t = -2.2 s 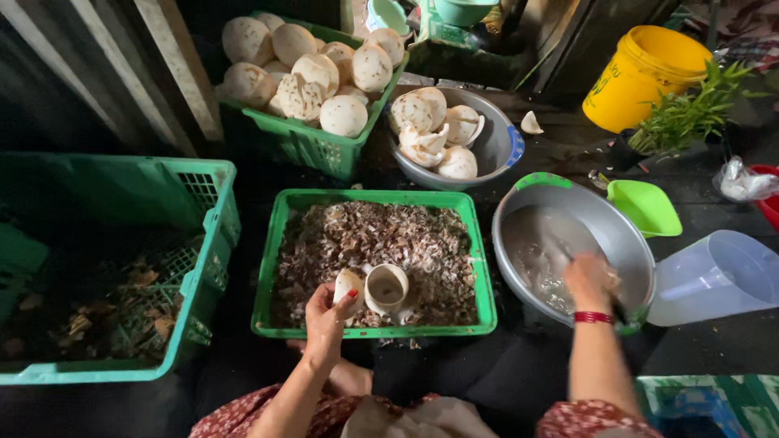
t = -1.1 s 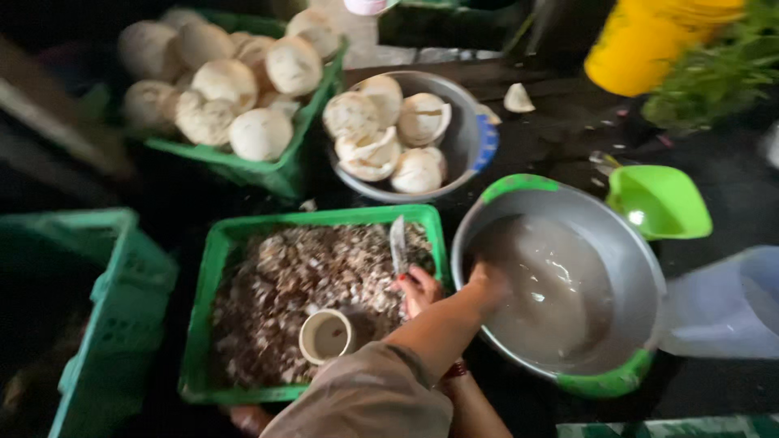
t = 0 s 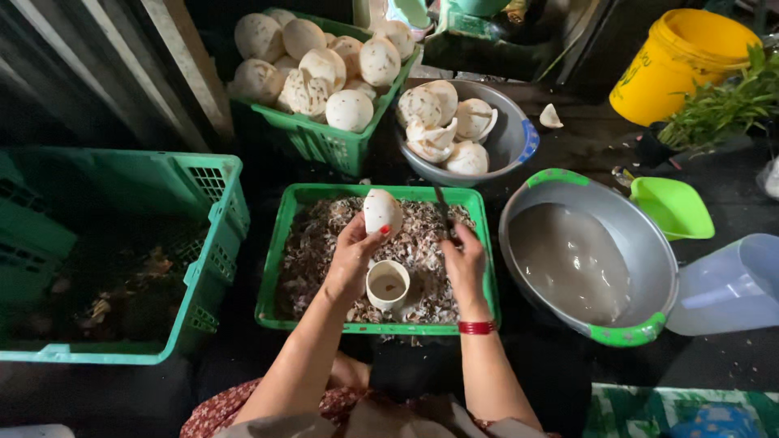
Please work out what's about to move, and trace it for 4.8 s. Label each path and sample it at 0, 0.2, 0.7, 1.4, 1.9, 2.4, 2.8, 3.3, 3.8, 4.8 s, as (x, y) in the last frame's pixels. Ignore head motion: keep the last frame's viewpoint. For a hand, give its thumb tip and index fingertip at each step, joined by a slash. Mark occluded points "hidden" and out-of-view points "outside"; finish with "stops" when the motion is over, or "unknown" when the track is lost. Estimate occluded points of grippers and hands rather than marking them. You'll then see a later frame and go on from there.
dark-bladed knife: (442, 209) (420, 225) (408, 231) (408, 230) (400, 240) (392, 240) (413, 227) (419, 224) (533, 221) (528, 250)
small smooth coconut piece: (382, 212) (386, 221) (407, 226) (403, 230) (394, 234) (387, 236) (387, 236) (393, 245) (374, 240) (319, 69)
left hand: (391, 226)/(386, 214) (392, 230)/(389, 221) (415, 243)/(413, 232) (415, 245)/(413, 233) (401, 241)/(397, 233) (391, 240)/(389, 238) (389, 240)/(389, 238) (395, 250)/(394, 245) (383, 253)/(374, 248) (345, 76)/(347, 74)
right hand: (435, 242)/(440, 222) (417, 252)/(421, 238) (406, 244)/(426, 220) (407, 239)/(420, 222) (395, 251)/(420, 223) (394, 252)/(410, 233) (409, 242)/(413, 234) (415, 240)/(412, 238) (523, 232)/(539, 226) (538, 268)/(539, 279)

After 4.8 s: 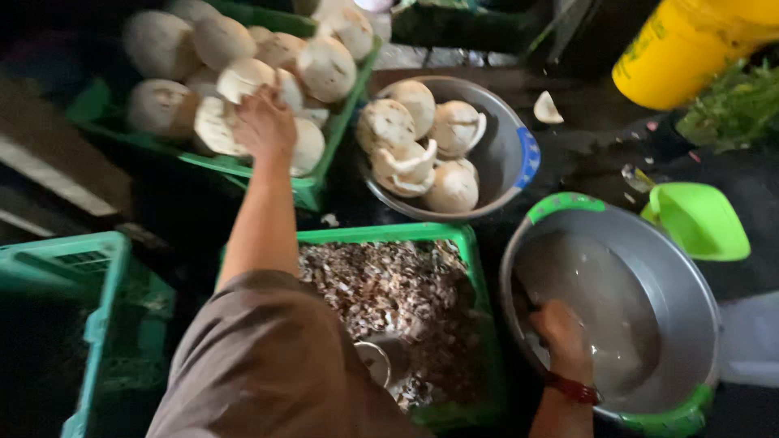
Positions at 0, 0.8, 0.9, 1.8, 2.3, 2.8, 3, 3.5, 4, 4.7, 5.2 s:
dark-bladed knife: (526, 292) (529, 291) (520, 296) (332, 402) (332, 429) (342, 396) (364, 379) (367, 375) (361, 398) (354, 401) (371, 375)
jagged speckled coconut piece: (218, 125) (229, 102) (200, 84) (317, 348) (322, 380) (336, 375) (346, 389) (344, 381) (345, 381) (344, 382) (352, 396)
left hand: (275, 99)/(278, 94) (239, 127)/(196, 99) (223, 94)/(161, 84) (343, 389)/(314, 331) (352, 422)/(333, 380) (362, 420)/(344, 383) (372, 432)/(352, 387) (366, 431)/(351, 380) (367, 427)/(349, 378) (367, 434)/(348, 377) outside/(356, 388)
right hand: (539, 316)/(540, 329) (545, 312)/(547, 294) (545, 316)/(552, 298) (323, 434)/(351, 324) outside/(353, 354) (342, 424)/(367, 343) (353, 408)/(370, 357) (356, 405)/(369, 356) (357, 426)/(374, 369) (353, 430)/(373, 371) (368, 406)/(382, 373)

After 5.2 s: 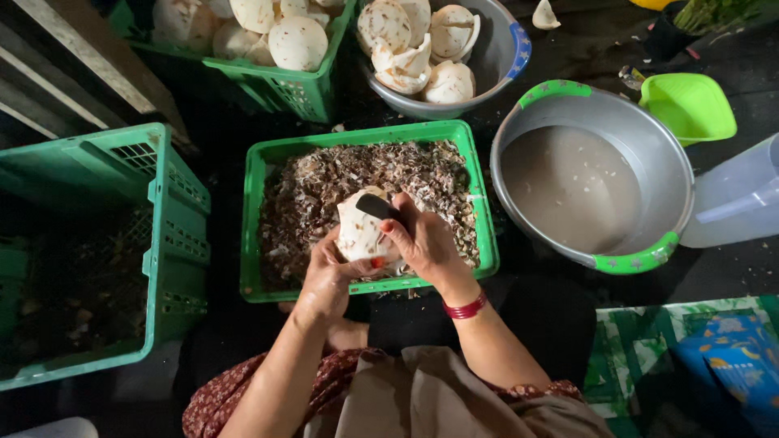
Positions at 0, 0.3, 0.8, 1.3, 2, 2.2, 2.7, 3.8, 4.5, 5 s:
dark-bladed knife: (380, 208) (378, 208) (374, 217) (351, 236) (377, 209) (377, 205) (364, 218) hidden hidden (559, 170)
jagged speckled coconut piece: (365, 226) (366, 227) (354, 216) (352, 210) (368, 209) (369, 213) (371, 220) (528, 170) (535, 140) (257, 38)
left hand: (384, 267)/(369, 228) (386, 266)/(370, 226) (388, 258)/(366, 220) (381, 248)/(360, 225) (396, 248)/(373, 225) (394, 253)/(370, 225) (381, 267)/(369, 247) (520, 189)/(515, 193) (538, 157)/(525, 146) (232, 43)/(245, 47)
right hand: (378, 225)/(390, 214) (376, 224)/(387, 220) (370, 229)/(375, 200) (355, 246)/(377, 195) (371, 219)/(380, 184) (376, 216)/(384, 209) (367, 231)/(386, 185) (533, 196)/(523, 207) (550, 202)/(568, 191) (558, 191)/(565, 186)

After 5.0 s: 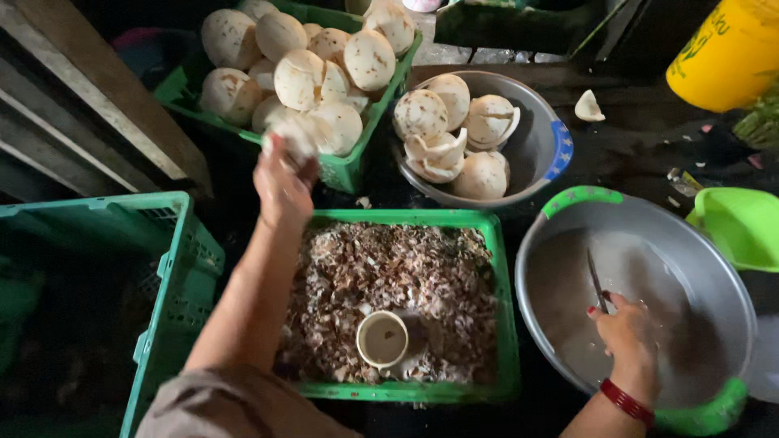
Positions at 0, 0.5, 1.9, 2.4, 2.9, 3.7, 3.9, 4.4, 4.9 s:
dark-bladed knife: (596, 282) (587, 294) (587, 299) (589, 312) (597, 278) (422, 357) (402, 321) (374, 345) (372, 346)
jagged speckled coconut piece: (292, 137) (299, 107) stops
round peeled coconut: (229, 95) (229, 95) (253, 87) (255, 102) (295, 207) (386, 333) (381, 330) (390, 326) (389, 325)
left hand: (268, 137)/(281, 137) (278, 80)/(263, 52) (269, 120)/(211, 81) (273, 127)/(251, 68) (313, 241)/(266, 176) (404, 371)/(375, 302) (408, 371)/(372, 290) (399, 358)/(386, 296) (397, 359)/(385, 295)
right hand: (594, 308)/(602, 300) (589, 322)/(597, 306) (593, 317)/(602, 307) (593, 323)/(601, 309) (597, 295)/(606, 291) (422, 316)/(410, 340) (405, 346)/(415, 315) (377, 369)/(408, 323) (381, 366)/(410, 324)

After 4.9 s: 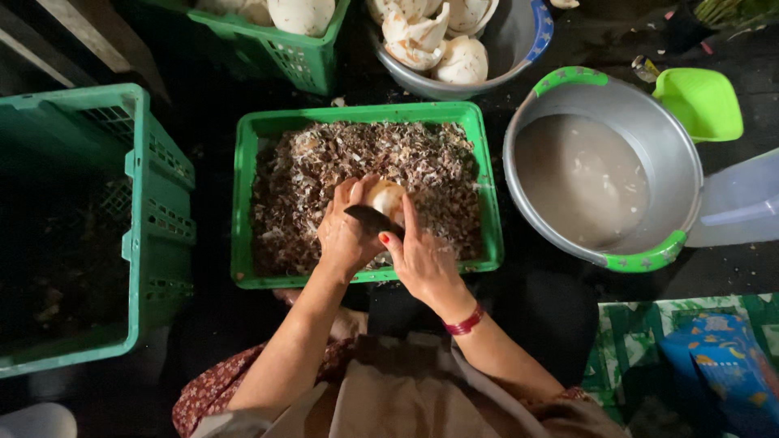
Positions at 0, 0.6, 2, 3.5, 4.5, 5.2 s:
dark-bladed knife: (371, 219) (390, 189) (392, 183) (398, 186) (406, 187) (375, 202)
right hand: (384, 233)/(406, 199) (389, 212)/(405, 203) (389, 198)/(399, 208) (399, 192)/(403, 201) (404, 188)/(393, 204) (381, 221)/(396, 207)

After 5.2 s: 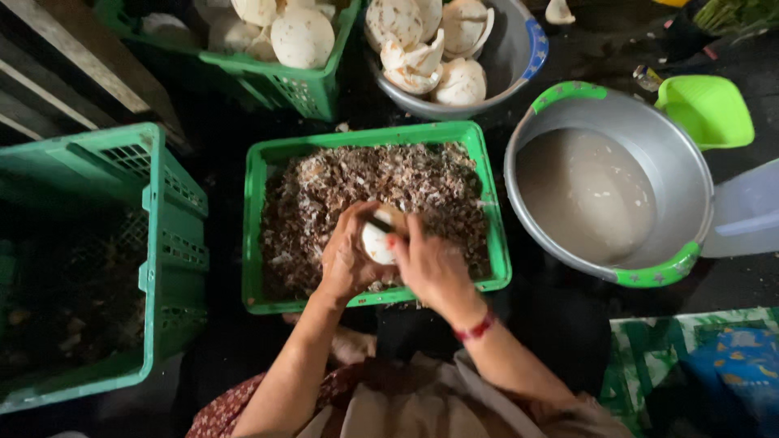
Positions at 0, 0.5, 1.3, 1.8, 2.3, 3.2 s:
dark-bladed knife: (380, 224) (422, 233) (374, 236) (404, 222) (421, 230) (406, 212)
left hand: (394, 268)/(375, 208) (410, 274)/(357, 210) (408, 257)/(374, 201) (405, 268)/(350, 202) (408, 268)/(378, 198) (405, 261)/(378, 197)
right hand: (386, 242)/(402, 228) (423, 211)/(416, 241) (387, 254)/(411, 213) (405, 237)/(412, 213) (425, 215)/(415, 219) (405, 228)/(402, 231)

